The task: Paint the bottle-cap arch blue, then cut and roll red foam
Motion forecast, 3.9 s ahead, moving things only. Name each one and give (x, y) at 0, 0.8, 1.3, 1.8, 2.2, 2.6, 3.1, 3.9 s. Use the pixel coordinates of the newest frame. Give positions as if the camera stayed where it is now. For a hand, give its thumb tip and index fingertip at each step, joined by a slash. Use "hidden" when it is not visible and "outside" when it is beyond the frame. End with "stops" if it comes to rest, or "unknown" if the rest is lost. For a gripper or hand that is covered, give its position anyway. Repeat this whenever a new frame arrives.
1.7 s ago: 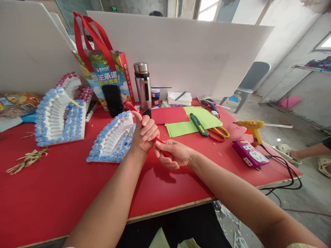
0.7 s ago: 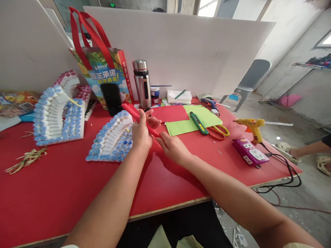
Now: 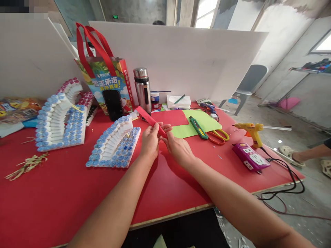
rolled red foam tube: (154, 125) (152, 128) (150, 133) (148, 139) (145, 124) (161, 120) (149, 109) (148, 109)
left hand: (160, 122)/(162, 123) (151, 116)/(154, 121) (152, 116)/(152, 137) (142, 107)/(138, 138) (137, 99)/(138, 120) (154, 87)/(150, 112) (141, 84)/(140, 108) (130, 72)/(131, 102)
right hand: (163, 140)/(164, 137) (163, 138)/(168, 145) (160, 149)/(166, 149) (159, 156)/(170, 167) (161, 133)/(165, 137) (164, 132)/(174, 138) (154, 124)/(164, 127) (150, 125)/(164, 130)

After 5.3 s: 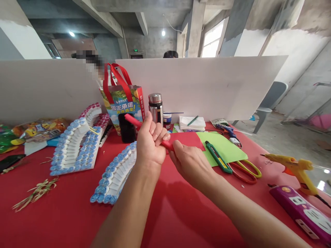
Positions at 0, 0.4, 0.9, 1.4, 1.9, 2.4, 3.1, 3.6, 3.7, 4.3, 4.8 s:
rolled red foam tube: (155, 138) (157, 135) (159, 137) (153, 135) (170, 131) (164, 151) (184, 154) (185, 155) (186, 157) (199, 176) (205, 196)
left hand: (149, 106)/(151, 134) (151, 105)/(151, 139) (160, 106)/(152, 137) (145, 103)/(147, 135) (179, 125)/(180, 129) (172, 155)/(170, 154) (183, 164)/(183, 152) (185, 165)/(184, 164) (186, 166)/(182, 172) (206, 181)/(198, 186) (208, 183)/(210, 199)
right hand: (172, 150)/(177, 156) (169, 160)/(182, 167) (170, 160)/(182, 165) (169, 153)/(183, 158) (188, 148)/(187, 157) (175, 165)/(174, 166) (187, 153)/(189, 155) (192, 150)/(194, 156) (201, 144)/(197, 145) (209, 137)/(206, 153) (217, 135)/(216, 157)

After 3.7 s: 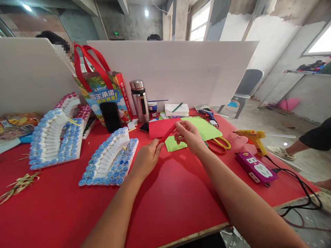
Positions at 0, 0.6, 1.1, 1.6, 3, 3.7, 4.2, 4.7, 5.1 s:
rolled red foam tube: (165, 137) (176, 151) (178, 164) (179, 163) (176, 152) (179, 156) (177, 162) (176, 152) (181, 161)
left hand: (165, 145)/(163, 151) (182, 155)/(176, 160) (181, 154)/(182, 166) (183, 156)/(184, 165) (178, 153)/(174, 160) (181, 151)/(177, 164) (180, 153)/(178, 166) (177, 155)/(174, 161) (182, 155)/(180, 170)
right hand: (176, 124)/(175, 126) (184, 117)/(182, 132) (189, 114)/(189, 133) (188, 118)/(192, 134) (183, 119)/(183, 134) (185, 119)/(185, 129) (184, 119)/(183, 131) (184, 121)/(182, 133) (189, 118)/(189, 134)

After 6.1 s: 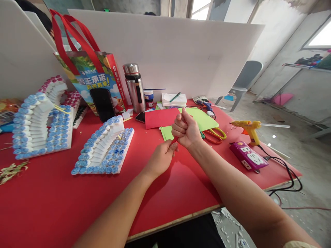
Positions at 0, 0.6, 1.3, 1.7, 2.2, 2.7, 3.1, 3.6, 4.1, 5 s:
rolled red foam tube: (174, 141) (177, 144) (176, 145) (161, 127) (157, 120) (154, 128) (162, 138) (153, 132) (154, 133) (151, 131)
left hand: (178, 142)/(174, 151) (179, 142)/(178, 151) (179, 143)/(184, 151) (165, 131)/(165, 137) (158, 129)/(154, 119) (152, 125)/(154, 125) (148, 125)/(152, 127) (147, 125)/(147, 127) (148, 126)/(148, 127) (150, 127)/(151, 126)
right hand: (184, 107)/(182, 119) (186, 106)/(185, 117) (188, 102)/(180, 117) (161, 125)/(162, 129) (167, 124)/(158, 120) (160, 130)/(155, 129) (157, 132)/(155, 142) (158, 135)/(159, 140) (156, 135)/(155, 142) (157, 133)/(153, 142)

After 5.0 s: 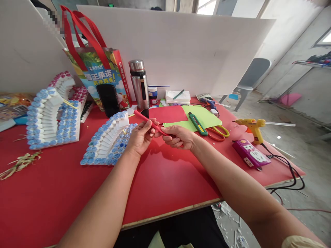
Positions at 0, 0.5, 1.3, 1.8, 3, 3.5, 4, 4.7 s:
rolled red foam tube: (155, 126) (156, 132) (157, 134) (157, 129) (153, 126) (150, 141) (155, 123) (165, 106)
flat red foam sheet: (169, 114) (169, 114) (169, 114) (169, 114) (169, 114) (169, 114) (169, 114) (155, 109)
left hand: (154, 122)/(155, 121) (152, 121)/(154, 125) (157, 123)/(155, 128) (158, 124)/(160, 122) (159, 125)/(156, 126) (137, 114)/(138, 133) (130, 121)/(144, 124) (143, 122)/(153, 124)
right hand: (161, 129)/(157, 137) (164, 123)/(158, 137) (158, 135)/(157, 141) (159, 134)/(158, 137) (159, 131)/(161, 128) (153, 142)/(156, 155) (164, 129)/(163, 129) (162, 114)/(161, 107)

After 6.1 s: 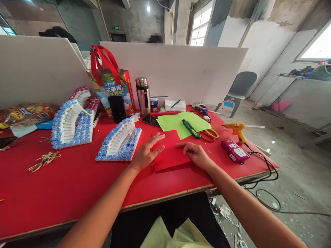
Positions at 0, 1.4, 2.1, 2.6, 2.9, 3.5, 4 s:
flat red foam sheet: (170, 150) (164, 150) (173, 167) (179, 168) (178, 154) (171, 147) (184, 131)
left hand: (165, 148)/(166, 138) (148, 145)/(147, 147) (164, 153)/(163, 147) (163, 155)/(160, 150) (158, 156)/(161, 152) (163, 168)/(175, 159) (157, 161)/(154, 142)
right hand: (188, 156)/(185, 157) (196, 134)/(194, 133) (181, 144)/(183, 133) unknown

